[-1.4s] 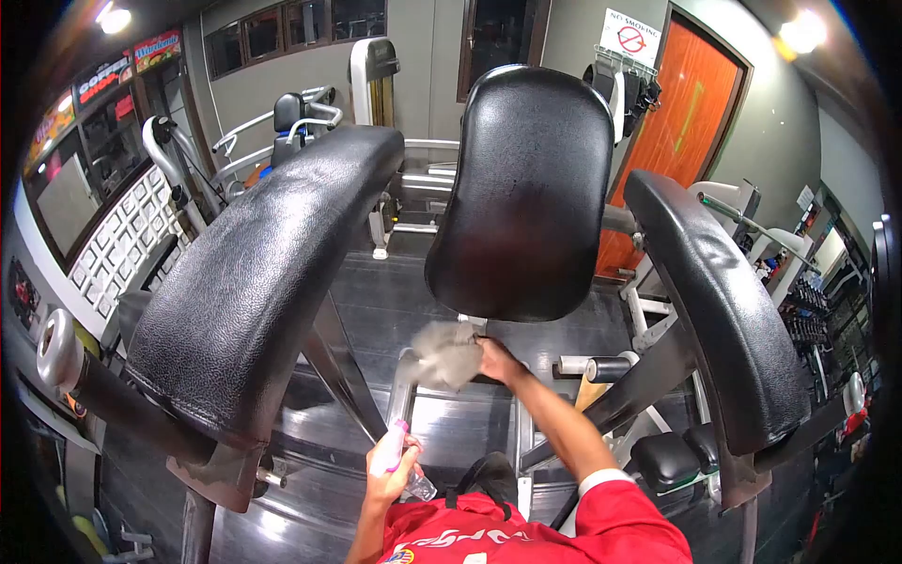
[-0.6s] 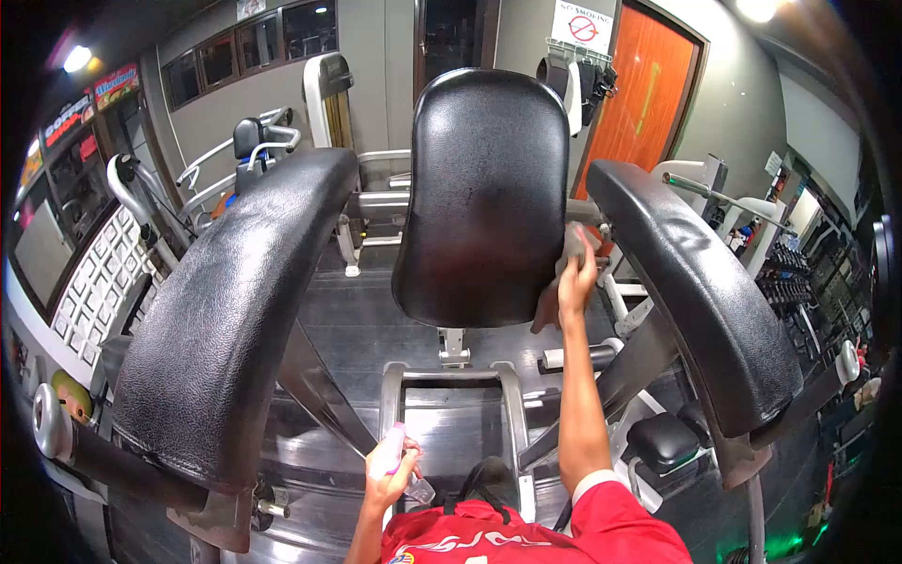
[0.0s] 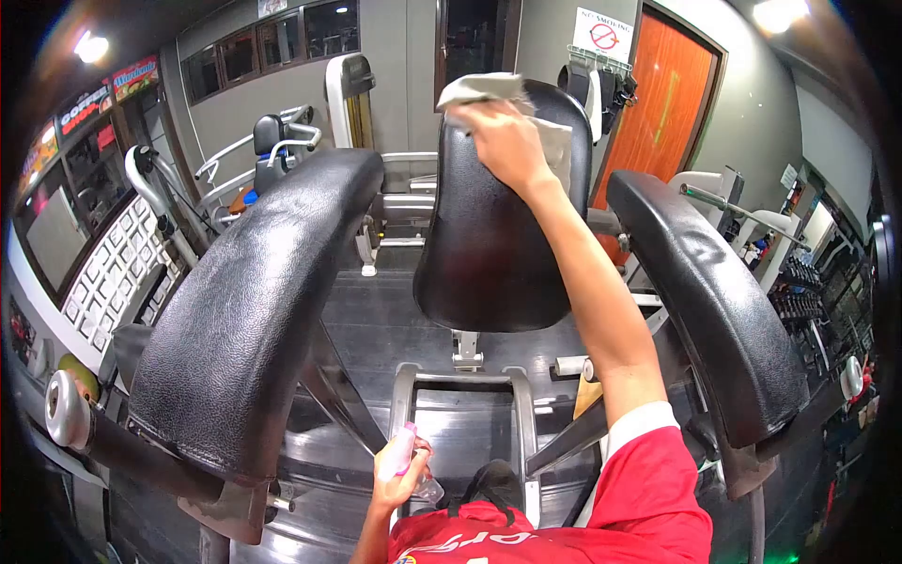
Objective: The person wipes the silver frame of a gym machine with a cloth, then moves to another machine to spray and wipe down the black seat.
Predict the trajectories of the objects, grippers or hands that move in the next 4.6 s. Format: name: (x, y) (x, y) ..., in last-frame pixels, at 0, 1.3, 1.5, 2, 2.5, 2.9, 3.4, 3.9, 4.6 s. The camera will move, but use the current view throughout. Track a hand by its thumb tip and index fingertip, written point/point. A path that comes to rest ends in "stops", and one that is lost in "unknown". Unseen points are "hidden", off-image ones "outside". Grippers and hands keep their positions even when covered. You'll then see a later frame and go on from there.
grey cleaning cloth: (496, 96) (488, 82) (550, 122) (547, 114) (585, 242) (556, 149) (534, 117) (533, 117) (555, 149)
clear spray bottle with pink top: (410, 462) (415, 463) (414, 468) (416, 472) (419, 479) (413, 478) (422, 471) (414, 472) (430, 464)
left hand: (424, 453)/(425, 445) (429, 455)/(429, 449) (428, 459)/(427, 453) (428, 463)/(429, 454) (430, 469)/(430, 462) (424, 469)/(423, 462) (434, 464)/(434, 456) (422, 461)/(422, 453) (442, 455)/(442, 445)
right hand: (491, 122)/(474, 99) (510, 106)/(493, 90) (553, 98)/(543, 77) (555, 141)/(539, 117) (591, 211)/(582, 191) (570, 112)/(540, 102) (513, 141)/(540, 96) (556, 135)/(541, 110) (575, 163)/(569, 138)

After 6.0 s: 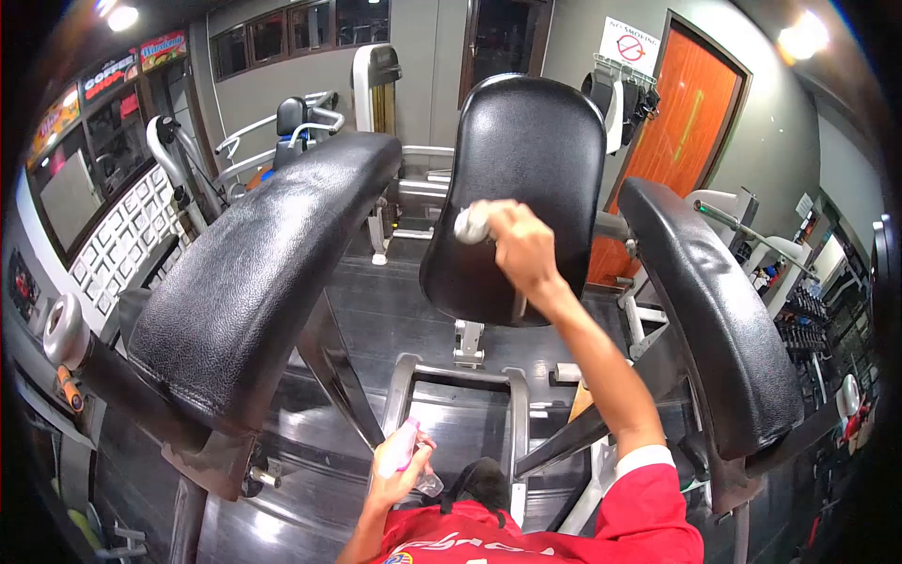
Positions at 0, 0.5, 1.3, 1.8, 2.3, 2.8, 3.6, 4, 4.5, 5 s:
grey cleaning cloth: (476, 226) (491, 108) (475, 335) (514, 125) (477, 322) (465, 312) (461, 363) (553, 134) (535, 219) (501, 350)
clear spray bottle with pink top: (413, 457) (413, 463) (399, 469) (422, 458) (414, 457) (408, 465) (403, 467) (406, 460) (411, 458) (426, 447)
left hand: (428, 449)/(427, 437) (426, 453)/(426, 441) (412, 461)/(410, 450) (436, 451)/(436, 440) (426, 449)/(423, 439) (421, 457)/(417, 448) (416, 458)/(415, 449) (419, 450)/(417, 440) (423, 448)/(420, 439) (439, 438)/(439, 428)
right hand: (500, 222)/(486, 209) (473, 126)/(459, 112) (470, 355)/(460, 348) (528, 152)/(522, 127) (478, 335)/(467, 326) (481, 291)/(468, 274) (469, 347)/(466, 337) (551, 159)/(556, 133) (545, 244)/(530, 223) (514, 342)/(511, 334)

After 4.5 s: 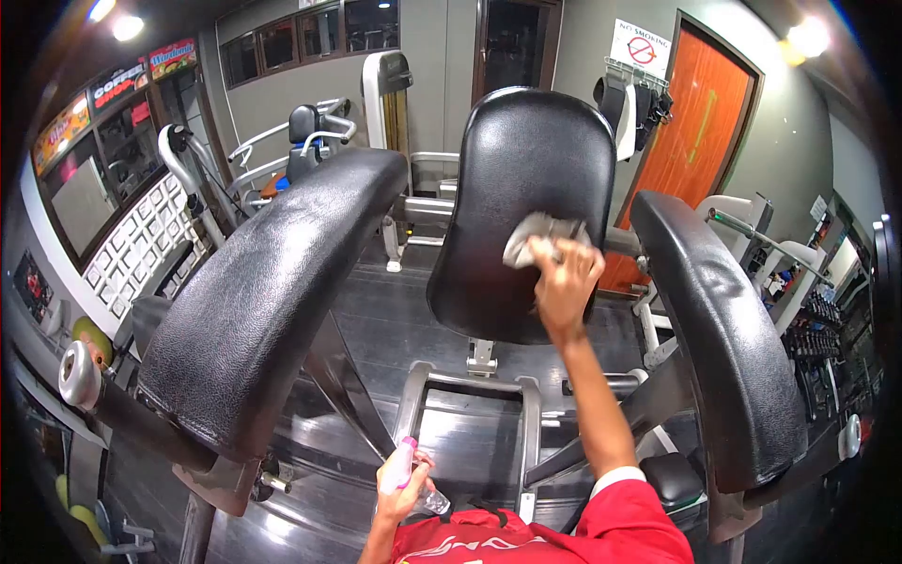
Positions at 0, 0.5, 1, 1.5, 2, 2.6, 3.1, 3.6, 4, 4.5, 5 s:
grey cleaning cloth: (541, 240) (509, 366) (576, 161) (552, 350) (654, 238) (621, 229) (547, 355) (433, 352) (576, 345) (620, 238) (582, 91)
clear spray bottle with pink top: (414, 475) (429, 466) (452, 458) (425, 442) (434, 445) (423, 445) (439, 447) (415, 453) (429, 454) (435, 445) (423, 441)
left hand: (426, 465)/(424, 457) (442, 457)/(442, 447) (466, 450)/(466, 439) (438, 435)/(440, 426) (448, 437)/(448, 428) (437, 438)/(438, 427) (454, 442)/(457, 429) (427, 445)/(426, 431) (441, 446)/(442, 435) (449, 439)/(448, 430) (435, 431)/(436, 425)
right hand: (551, 265)/(536, 244) (522, 359)/(519, 350) (577, 190)/(579, 162) (547, 357)/(560, 342) (645, 249)/(664, 242) (614, 245)/(625, 233) (559, 342)/(561, 333) (452, 349)/(445, 335) (581, 339)/(580, 330) (623, 237)/(624, 220) (591, 96)/(576, 72)

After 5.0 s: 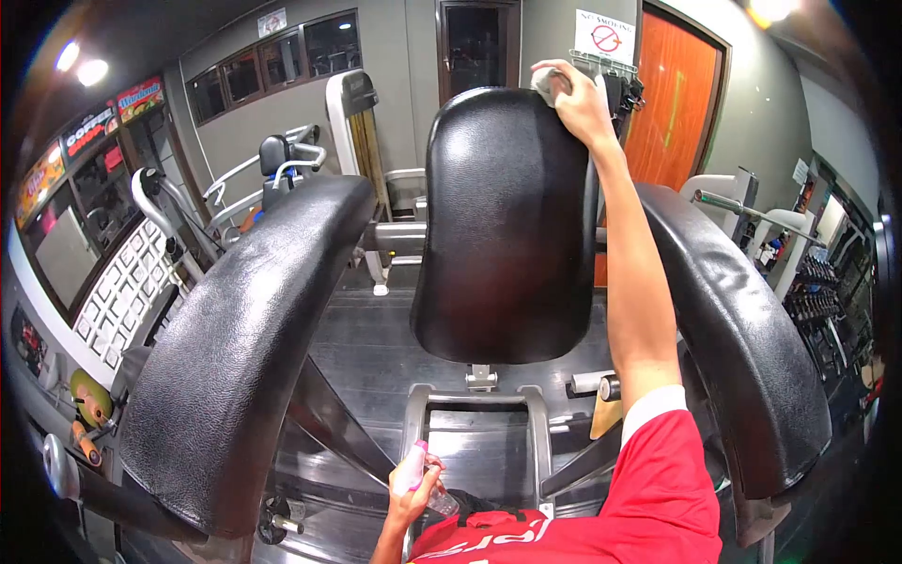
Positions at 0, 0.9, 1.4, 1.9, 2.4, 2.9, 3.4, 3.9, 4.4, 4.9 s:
grey cleaning cloth: (551, 85) (493, 101) (440, 247) (397, 301) (500, 151) (494, 120) (480, 167) (495, 94) (501, 135) (465, 137)
clear spray bottle with pink top: (426, 479) (431, 476) (425, 482) (422, 490) (429, 487) (427, 489) (430, 487) (438, 473) (443, 469) (457, 457)
left hand: (437, 467)/(437, 461) (442, 467)/(439, 457) (435, 473)/(434, 463) (432, 479)/(429, 470) (443, 478)/(441, 468) (440, 480)/(437, 470) (442, 478)/(439, 469) (453, 465)/(451, 455) (463, 465)/(462, 455) (484, 462)/(485, 445)
right hand: (562, 90)/(542, 65) (411, 145)/(398, 143) (395, 296)/(398, 290) (385, 347)/(377, 345) (508, 128)/(513, 114) (487, 152)/(505, 116) (505, 198)/(489, 173) (501, 105)/(486, 75) (515, 143)/(468, 93) (477, 116)/(473, 83)

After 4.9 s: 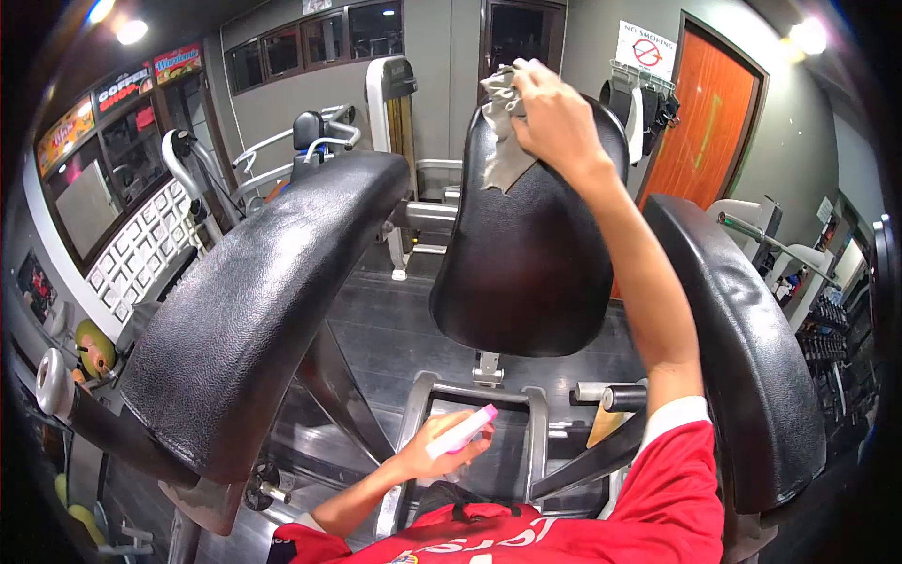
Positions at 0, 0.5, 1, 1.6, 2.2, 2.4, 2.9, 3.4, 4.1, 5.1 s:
grey cleaning cloth: (505, 127) (499, 246) (488, 119) (453, 236) (449, 239) (470, 141) (492, 174) (485, 121) (490, 93) (590, 105)
clear spray bottle with pink top: (459, 437) (454, 431) (455, 448) (450, 455) (447, 460) (448, 459) (449, 455) (458, 444) (445, 455) (455, 462)
left hand: (485, 445)/(489, 429) (476, 431)/(482, 417) (474, 447)/(475, 436) (468, 452)/(469, 441) (464, 454)/(465, 444) (467, 453)/(467, 443) (466, 452)/(468, 438) (474, 439)/(476, 428) (461, 449)/(461, 439) (472, 453)/(472, 442)
right hand: (518, 109)/(518, 77) (522, 244)/(507, 211) (485, 129)/(495, 89) (465, 244)/(445, 238) (462, 259)/(453, 256) (488, 166)/(473, 161) (517, 191)/(501, 185) (497, 146)/(480, 138) (502, 107)/(487, 95) (598, 116)/(600, 95)

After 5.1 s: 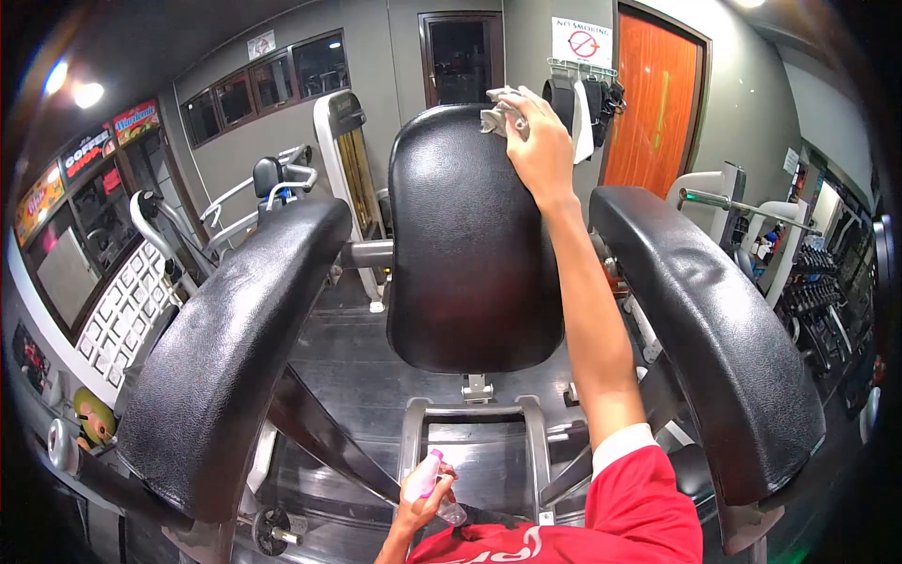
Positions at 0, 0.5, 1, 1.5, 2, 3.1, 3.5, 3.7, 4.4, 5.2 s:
grey cleaning cloth: (505, 116) (498, 230) (434, 283) (441, 119) (405, 155) (453, 98) (529, 110) (553, 126) (572, 338) (458, 386)
clear spray bottle with pink top: (435, 486) (430, 479) (425, 481) (431, 487) (432, 481) (410, 495) (402, 497) (396, 499) (413, 500) (411, 499)
left hand: (450, 476)/(449, 465) (447, 470)/(446, 462) (439, 477)/(439, 463) (447, 482)/(446, 471) (448, 478)/(447, 466) (424, 490)/(425, 478) (417, 494)/(417, 482) (409, 494)/(409, 482) (428, 497)/(429, 485) (425, 494)/(424, 482)
right hand: (515, 125)/(513, 103) (498, 250)/(485, 235) (447, 308)/(438, 305) (443, 160)/(428, 149) (416, 184)/(407, 180) (455, 90)/(452, 83) (531, 105)/(525, 93) (562, 131)/(563, 118) (575, 336)/(577, 328) (475, 379)/(464, 367)

